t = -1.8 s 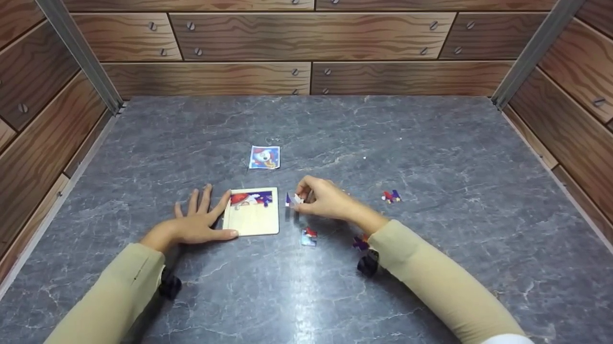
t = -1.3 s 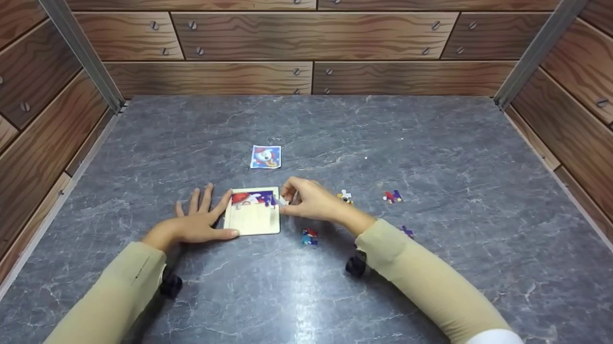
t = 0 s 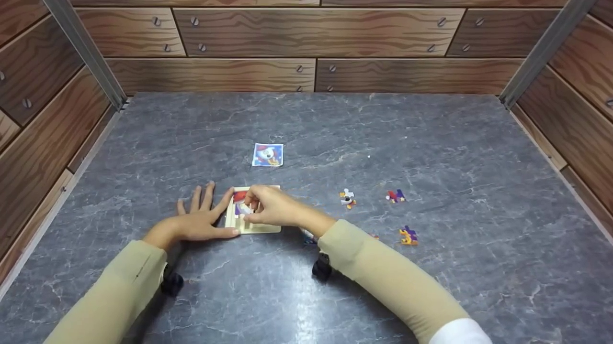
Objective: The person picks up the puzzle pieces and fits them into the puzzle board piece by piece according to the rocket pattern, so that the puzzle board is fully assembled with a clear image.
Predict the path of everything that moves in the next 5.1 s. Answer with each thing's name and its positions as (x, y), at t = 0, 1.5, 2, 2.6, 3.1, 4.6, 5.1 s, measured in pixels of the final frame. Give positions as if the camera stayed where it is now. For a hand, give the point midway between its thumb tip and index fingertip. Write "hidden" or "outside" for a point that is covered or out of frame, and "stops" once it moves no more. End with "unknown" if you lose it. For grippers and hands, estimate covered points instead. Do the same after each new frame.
right hand: (258, 216) (254, 213) (252, 216) (260, 209) (283, 207) (354, 200) (358, 203)

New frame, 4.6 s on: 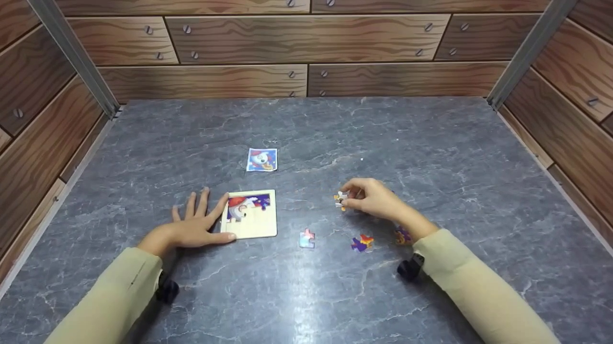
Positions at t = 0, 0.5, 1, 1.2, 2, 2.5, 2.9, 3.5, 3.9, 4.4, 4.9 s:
white, black and orange puzzle piece: (341, 200) (341, 200) (340, 200) (340, 199) (341, 198) (339, 196) (331, 195) (315, 194) (302, 196) (283, 199) (265, 204)
right hand: (348, 203) (352, 205) (352, 207) (351, 206) (353, 205) (351, 204) (343, 203) (328, 203) (315, 205) (297, 207) (281, 211)

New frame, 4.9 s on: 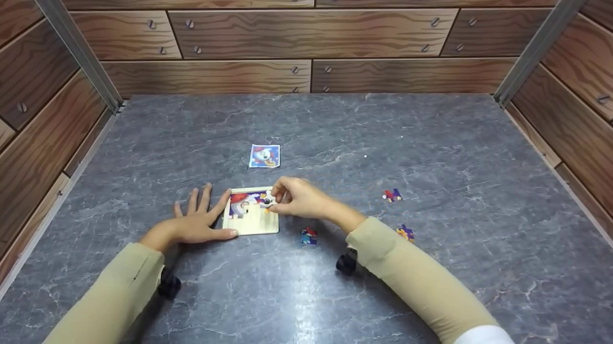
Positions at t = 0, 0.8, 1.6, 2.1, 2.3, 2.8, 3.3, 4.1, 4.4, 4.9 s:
white, black and orange puzzle piece: (267, 201) (252, 206) stops
right hand: (283, 208) (269, 214) (268, 215) (263, 212) (263, 213) (262, 214) (273, 211) (300, 208) (314, 205) (342, 200)

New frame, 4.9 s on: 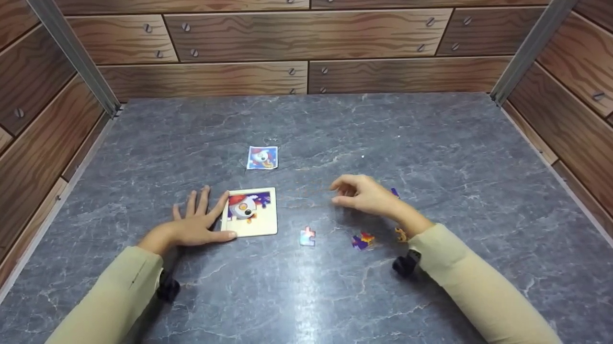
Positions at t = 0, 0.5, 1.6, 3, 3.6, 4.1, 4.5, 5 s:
red and purple puzzle piece: (394, 193) (394, 193) (394, 193) (394, 192) (390, 190) (380, 190) (370, 191) (349, 191)
right hand: (340, 200) (374, 197) (399, 198) (407, 199) (402, 197) (391, 198) (382, 199) (362, 200)

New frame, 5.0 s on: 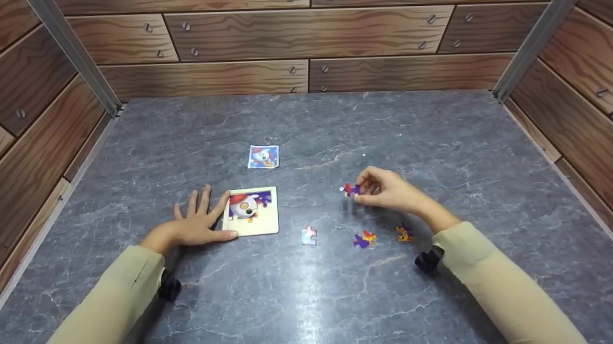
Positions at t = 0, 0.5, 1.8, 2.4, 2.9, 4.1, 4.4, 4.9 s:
red and purple puzzle piece: (351, 190) (324, 192) (270, 204) (267, 208) stops
right hand: (363, 198) (340, 200) (287, 211) (282, 214) (281, 214) (276, 212) (283, 207) (299, 213)

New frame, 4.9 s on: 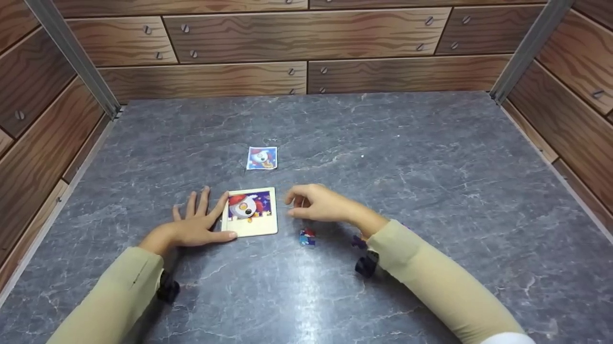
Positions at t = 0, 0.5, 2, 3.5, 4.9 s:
light blue and red puzzle piece: (306, 237) (306, 237) (306, 236) (298, 229) (245, 223)
right hand: (297, 214) (312, 224) (319, 242) (313, 236) (261, 228)

